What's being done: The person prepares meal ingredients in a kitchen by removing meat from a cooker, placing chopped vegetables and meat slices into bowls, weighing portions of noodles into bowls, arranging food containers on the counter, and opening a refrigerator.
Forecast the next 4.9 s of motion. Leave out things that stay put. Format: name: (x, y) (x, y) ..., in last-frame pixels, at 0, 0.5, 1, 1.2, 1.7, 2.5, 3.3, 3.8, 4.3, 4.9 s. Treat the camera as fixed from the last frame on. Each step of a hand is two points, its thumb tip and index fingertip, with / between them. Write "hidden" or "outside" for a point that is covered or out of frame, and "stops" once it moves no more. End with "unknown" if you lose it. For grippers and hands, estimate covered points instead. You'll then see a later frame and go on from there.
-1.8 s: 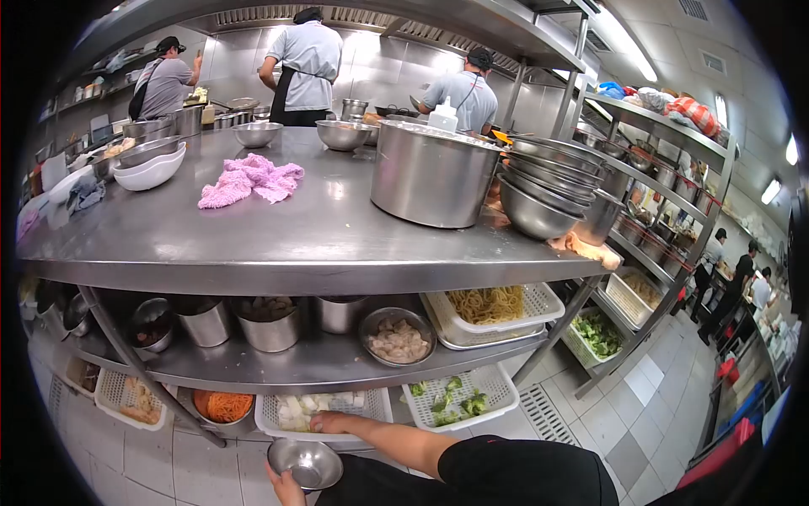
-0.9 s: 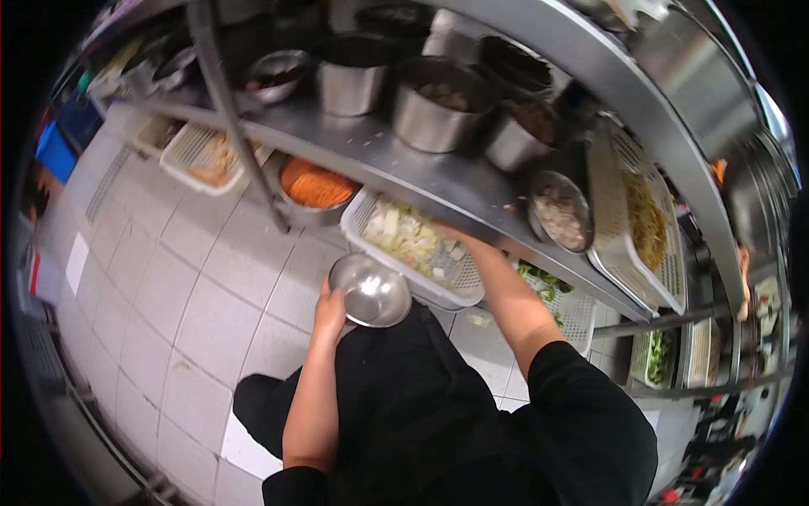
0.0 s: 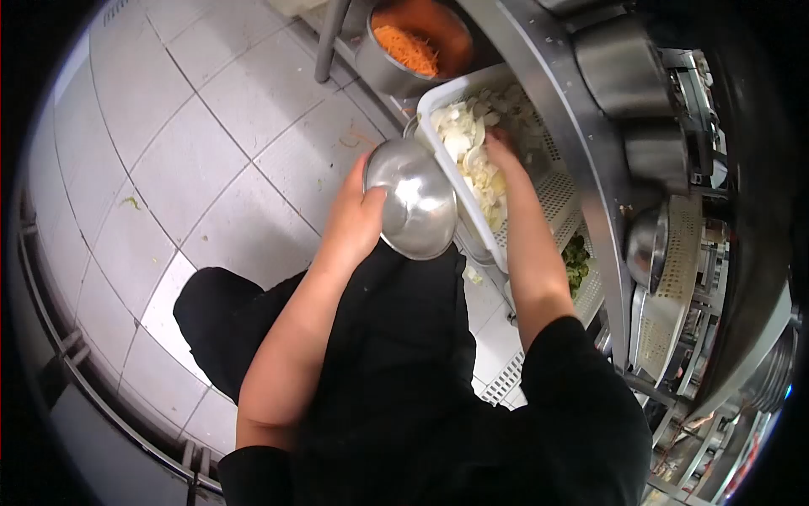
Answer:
small steel bowl: (411, 199) (419, 198) (435, 221) (443, 229) (439, 229) (439, 241) (435, 232) (429, 236) (429, 223) (423, 222)
handfuls of chopped cabbage: (470, 145) (457, 137) (468, 143) (506, 167) (428, 227) (428, 237) (424, 230) (423, 227) (423, 222) (417, 220)
left hand: (377, 184)/(371, 153) (384, 184)/(379, 147) (406, 193)/(402, 162) (424, 185)/(412, 171) (419, 181)/(409, 170) (422, 186)/(418, 179) (416, 177)/(414, 169) (411, 179)/(411, 174) (407, 172)/(405, 168) (399, 174)/(400, 169)
right hand: (491, 125)/(496, 122) (452, 127)/(457, 110) (497, 135)/(487, 131) (504, 170)/(497, 147) (491, 154)/(501, 147) (454, 242)/(450, 200) (449, 159)/(463, 142) (445, 209)/(444, 174) (474, 168)/(488, 163) (442, 134)/(457, 109)

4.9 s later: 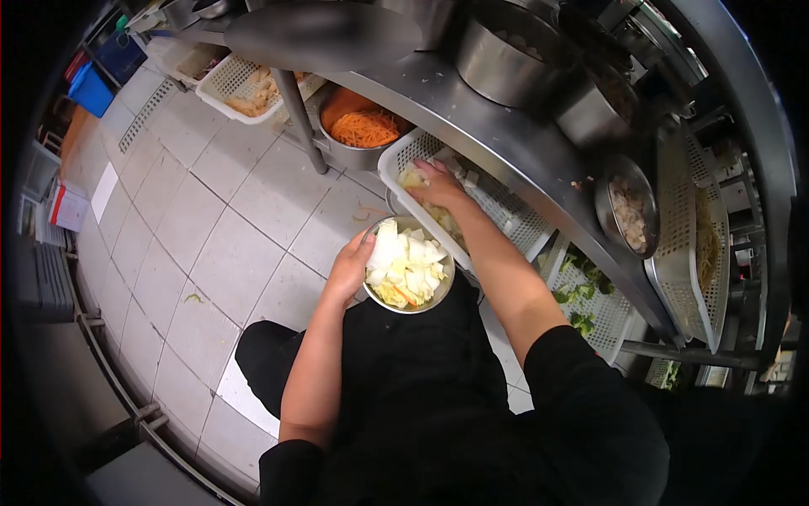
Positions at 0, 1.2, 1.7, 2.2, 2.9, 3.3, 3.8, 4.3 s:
small steel bowl: (407, 264) (378, 260) (345, 272) (357, 236) (384, 236) (393, 222) (460, 155) (485, 127)
handfuls of chopped cabbage: (404, 264) (378, 260) (347, 270) (354, 240) (383, 243) (392, 230) (458, 167) (482, 138)
handful of shredded carrot: (364, 128) (364, 128) (362, 130) (368, 192) (386, 230) (395, 211) (465, 145) (491, 120)
handful of pale meat slices: (515, 46) (515, 46) (515, 46) (515, 46) (515, 46) (516, 36) (516, 19) (491, 81)
left hand: (372, 233)/(379, 228) (334, 238)/(343, 232) (293, 265)/(301, 254) (309, 229)/(314, 221) (328, 207)/(344, 199) (324, 184)/(346, 173) (388, 102)/(407, 104) (416, 72)/(431, 74)
right hand: (412, 187)/(421, 161) (367, 130)/(359, 108) (370, 117)/(374, 104) (364, 191)/(355, 176) (490, 95)/(468, 65) (489, 21)/(489, 12) outside/(511, 10) (502, 23)/(498, 22)

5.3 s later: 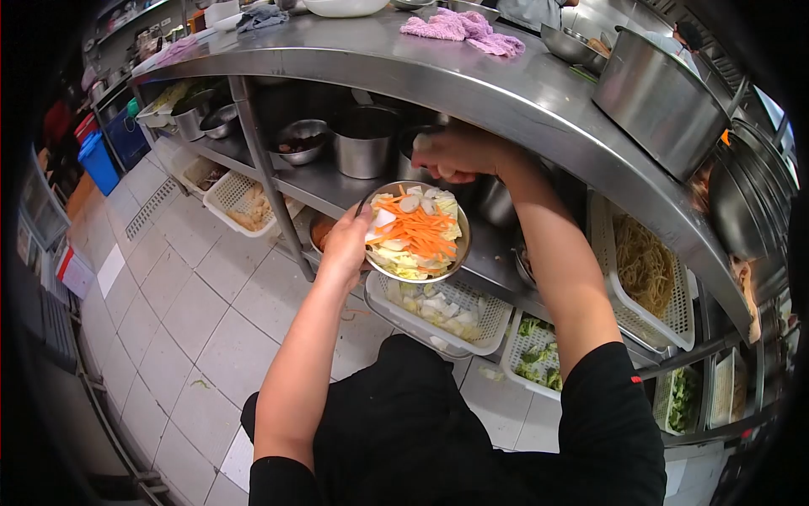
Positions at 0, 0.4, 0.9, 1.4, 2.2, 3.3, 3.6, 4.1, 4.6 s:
small steel bowl: (413, 233) (410, 235) (329, 285) outside outside outside stops
small steel bowl: hidden hidden (474, 6) (474, 6) (474, 6) outside outside hidden hidden
handfuls of chopped cabbage: (412, 240) (406, 246) (376, 155) outside outside outside stops
handful of shredded carrot: (416, 229) (410, 240) (295, 312) outside outside outside stops
handful of pale meat slices: (417, 200) (380, 194) (345, 3) hidden outside outside hidden hidden hidden
left hand: (367, 200)/(377, 198) (361, 205)/(375, 204) (251, 238)/(282, 238) unknown
right hand: (419, 156)/(426, 167) (396, 213)/(392, 172) (236, 308)/(249, 188) outside outside outside outside/(649, 1) unknown

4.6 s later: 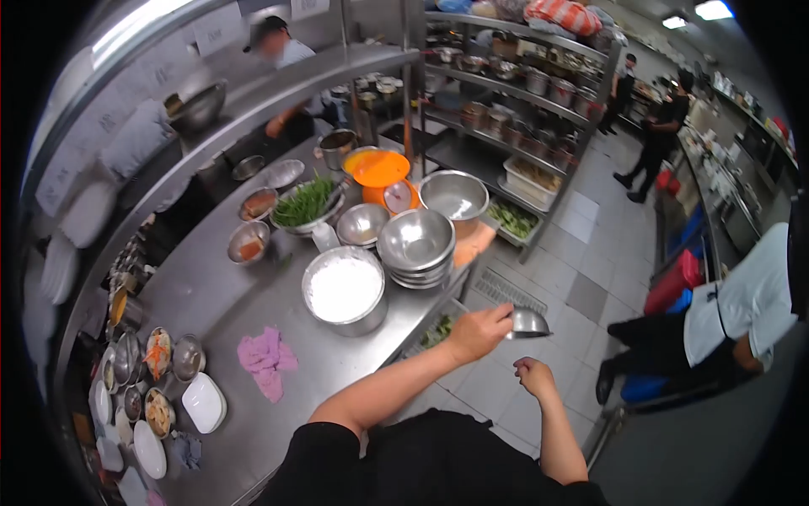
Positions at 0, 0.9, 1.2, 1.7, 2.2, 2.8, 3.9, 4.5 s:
small steel bowl: (523, 324) (367, 219) (360, 222) stops
small steel bowl: hidden hidden hidden hidden (428, 206) (436, 400) (438, 350) (462, 338)
left hand: (505, 328)/(502, 327) (376, 190)/(359, 191) (387, 233)/(376, 230) (380, 222)/(371, 222) (415, 226)/(408, 221) (440, 422)/(441, 424) (438, 362)/(444, 368) (461, 351)/(460, 352)
right hand: (521, 362)/(518, 360) (510, 259)/(507, 260) (461, 208)/(456, 209) (457, 205)/(450, 208) (435, 202)/(431, 195) (419, 205)/(414, 197) (454, 304)/(448, 302) (406, 282)/(401, 274)

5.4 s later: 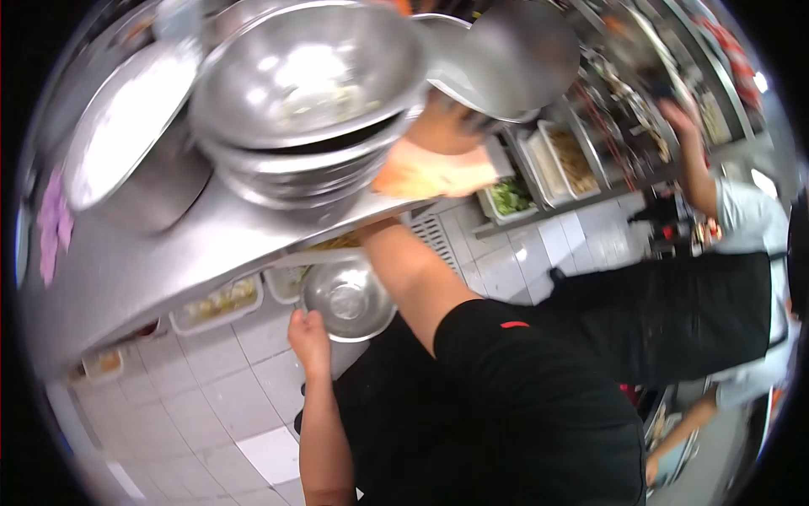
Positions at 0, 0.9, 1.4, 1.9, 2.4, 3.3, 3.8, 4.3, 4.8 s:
small steel bowl: (348, 296) (337, 302) (337, 295) (341, 289) (338, 293) (344, 320) (333, 290) (342, 336) (327, 293)
bunch of yellow noodles: hidden hidden hidden hidden hidden (362, 278) (335, 282) (340, 332) (322, 300)
left hand: (313, 308)/(312, 319) (304, 297)/(299, 310) (298, 302)/(299, 314) (301, 292)/(303, 308) (294, 291)/(294, 305) (293, 301)/(300, 304) (282, 274)/(284, 275) (291, 327)/(293, 329) (284, 304)/(283, 307)
right hand: (331, 173)/(341, 156) (321, 202)/(326, 181) (334, 205)/(336, 190) (333, 195)/(332, 184) (349, 167)/(340, 167) (348, 291)/(360, 249) (358, 283)/(367, 256) (312, 228)/(301, 247) (360, 279)/(349, 275)

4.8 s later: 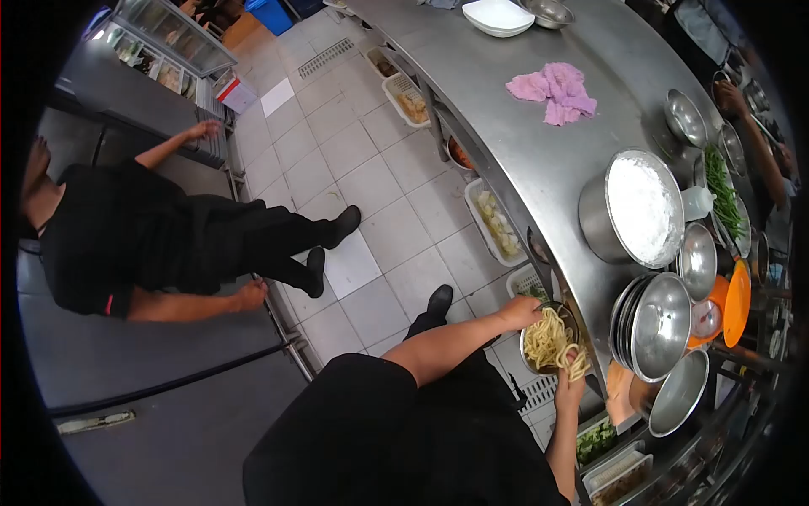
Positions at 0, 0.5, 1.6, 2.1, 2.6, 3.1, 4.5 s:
small steel bowl: (547, 338) (554, 339) (495, 370) (662, 367) (718, 286) (719, 288) (727, 301)
bunch of yellow noodles: (550, 340) (558, 331) (496, 370) (665, 365) (719, 286) (720, 288) (727, 303)
left hand: (539, 311)/(534, 308) (544, 314)/(539, 310) (515, 339)/(509, 339) (706, 346)/(698, 349) (744, 282)/(736, 283) (746, 292)/(736, 286) (535, 353)/(528, 351)
right hand: (566, 361)/(565, 354) (541, 339)/(549, 335) (573, 349)/(560, 352) (712, 465)/(717, 451) (772, 358)/(767, 349) (756, 356)/(762, 338) (618, 319)/(615, 310)

